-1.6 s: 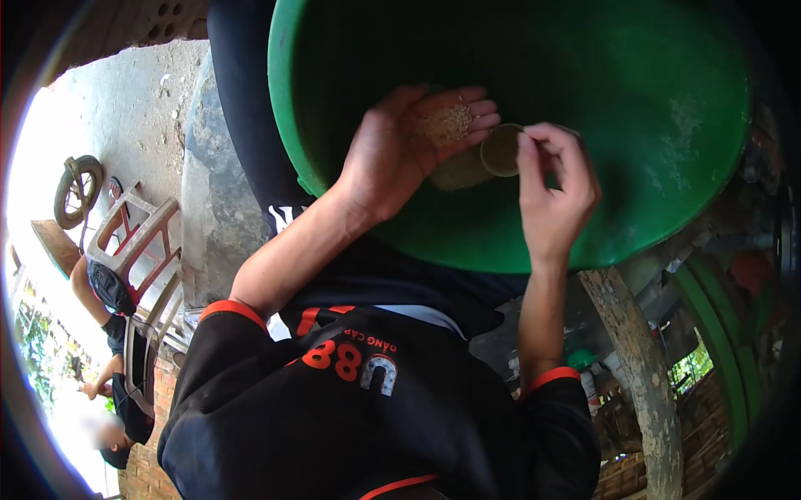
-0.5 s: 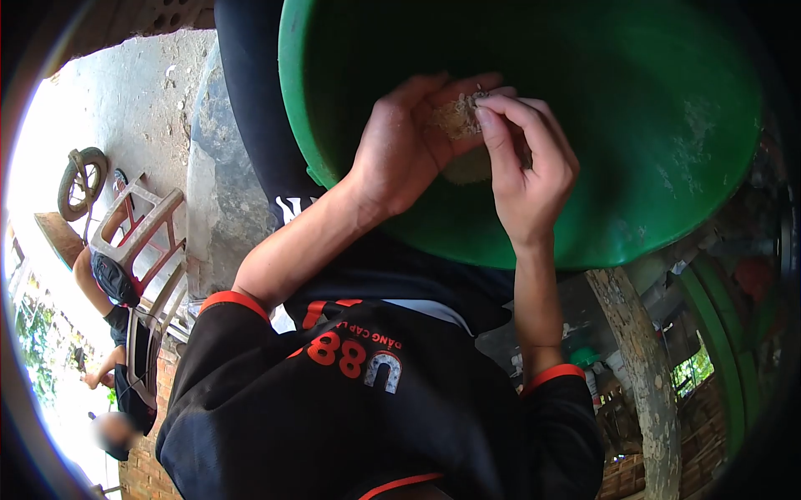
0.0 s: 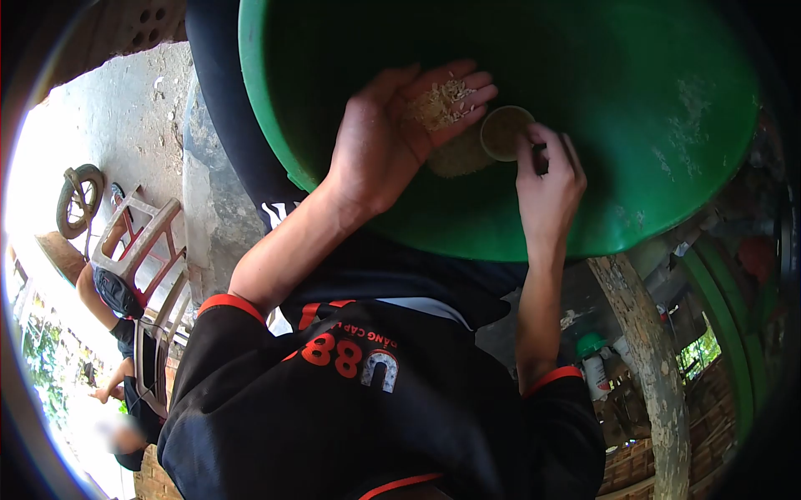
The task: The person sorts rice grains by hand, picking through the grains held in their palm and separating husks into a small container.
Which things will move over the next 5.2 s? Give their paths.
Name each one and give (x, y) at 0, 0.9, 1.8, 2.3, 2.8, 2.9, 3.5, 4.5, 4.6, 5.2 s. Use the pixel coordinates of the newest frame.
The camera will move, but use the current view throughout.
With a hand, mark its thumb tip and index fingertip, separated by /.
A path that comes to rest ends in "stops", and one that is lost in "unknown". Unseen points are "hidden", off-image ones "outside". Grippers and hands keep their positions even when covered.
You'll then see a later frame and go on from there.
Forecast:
left hand: (409, 65)/(465, 67) (410, 68)/(468, 71) (413, 66)/(465, 65) (405, 65)/(465, 63) (408, 66)/(470, 67) (407, 67)/(469, 67) (421, 68)/(475, 70) (418, 66)/(475, 68) (409, 66)/(464, 64) (422, 74)/(475, 79)
right hand: (523, 138)/(527, 131) (464, 102)/(464, 90) (525, 133)/(529, 127) (447, 118)/(452, 102) (440, 113)/(444, 101) (450, 113)/(455, 103) (490, 138)/(497, 126) (511, 123)/(509, 114) (548, 139)/(542, 129) (449, 121)/(450, 105)

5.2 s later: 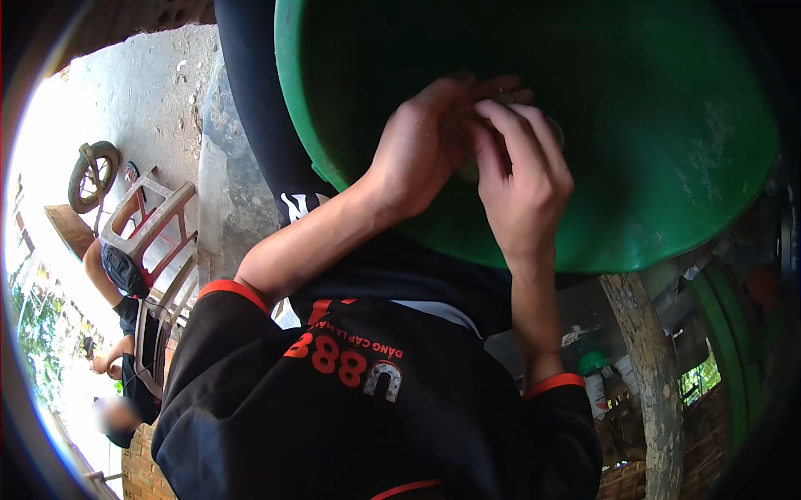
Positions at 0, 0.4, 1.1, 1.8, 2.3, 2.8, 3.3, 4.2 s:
handful of rice grains: (471, 109) (470, 114) (469, 114) (478, 116) (473, 113) (490, 105) (486, 111) (485, 123)
left hand: (458, 73)/(508, 84) (452, 72)/(507, 82) (462, 75)/(516, 86) (466, 73)/(521, 86) (466, 76)/(518, 86) (462, 74)/(517, 85) (476, 73)/(514, 80) (463, 74)/(510, 79)
right hand: (482, 123)/(485, 107) (489, 118)/(495, 104) (479, 133)/(489, 114) (490, 136)/(501, 121) (480, 131)/(493, 114) (480, 128)/(494, 114) (567, 163)/(576, 154) (518, 115)/(523, 105)

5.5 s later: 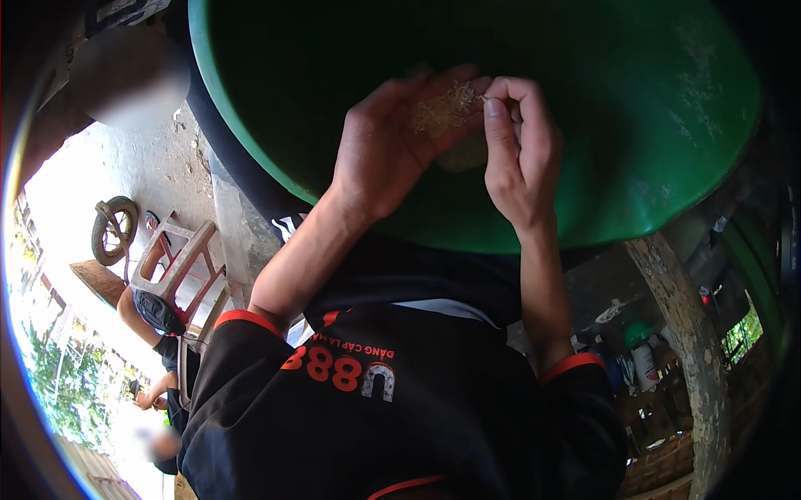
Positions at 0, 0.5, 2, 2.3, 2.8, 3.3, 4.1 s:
handful of rice grains: (444, 109) (434, 102) (411, 85) (417, 77) (399, 78) (395, 88) (401, 78)
left hand: (407, 73)/(451, 71) (400, 72)/(449, 62) (354, 60)/(415, 39) (337, 56)/(414, 31) (328, 63)/(410, 32) (351, 73)/(399, 49) (346, 71)/(398, 44)
right hand: (489, 103)/(486, 102) (528, 126)/(530, 120) (517, 120)/(519, 108) (444, 124)/(448, 108) (409, 102)/(409, 93) (521, 118)/(527, 106) (437, 101)/(436, 89)

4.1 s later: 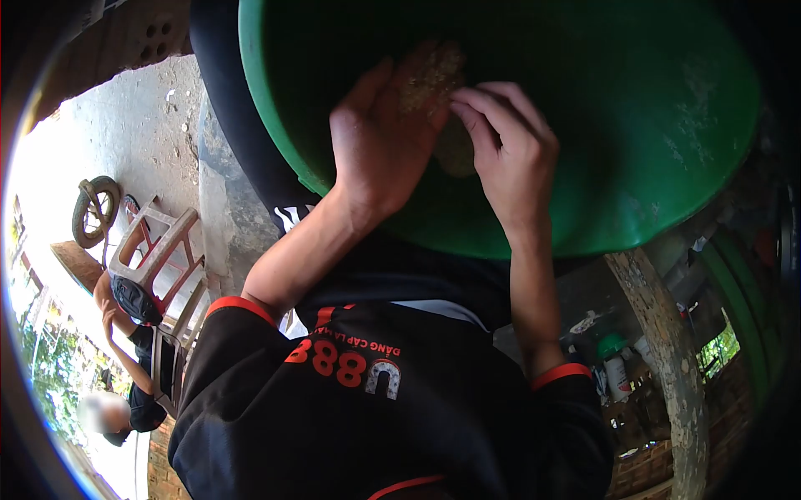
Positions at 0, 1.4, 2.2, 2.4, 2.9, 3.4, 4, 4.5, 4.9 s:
handful of rice grains: (429, 79) (463, 82) (447, 94) (449, 93) (457, 104) (448, 97) (466, 111) (434, 123) (426, 117)
left hand: (378, 64)/(429, 45) (444, 89)/(464, 51) (385, 56)/(461, 44) (389, 53)/(466, 41) (393, 54)/(474, 45) (395, 58)/(461, 53) (405, 54)/(481, 58) (399, 54)/(474, 59) (386, 53)/(472, 52)
right hand: (463, 106)/(464, 95) (536, 135)/(540, 131) (451, 120)/(453, 100) (455, 113)/(457, 94) (482, 105)/(490, 102) (550, 129)/(543, 126) (523, 123)/(530, 113) (452, 117)/(456, 102) (444, 111)/(450, 106)

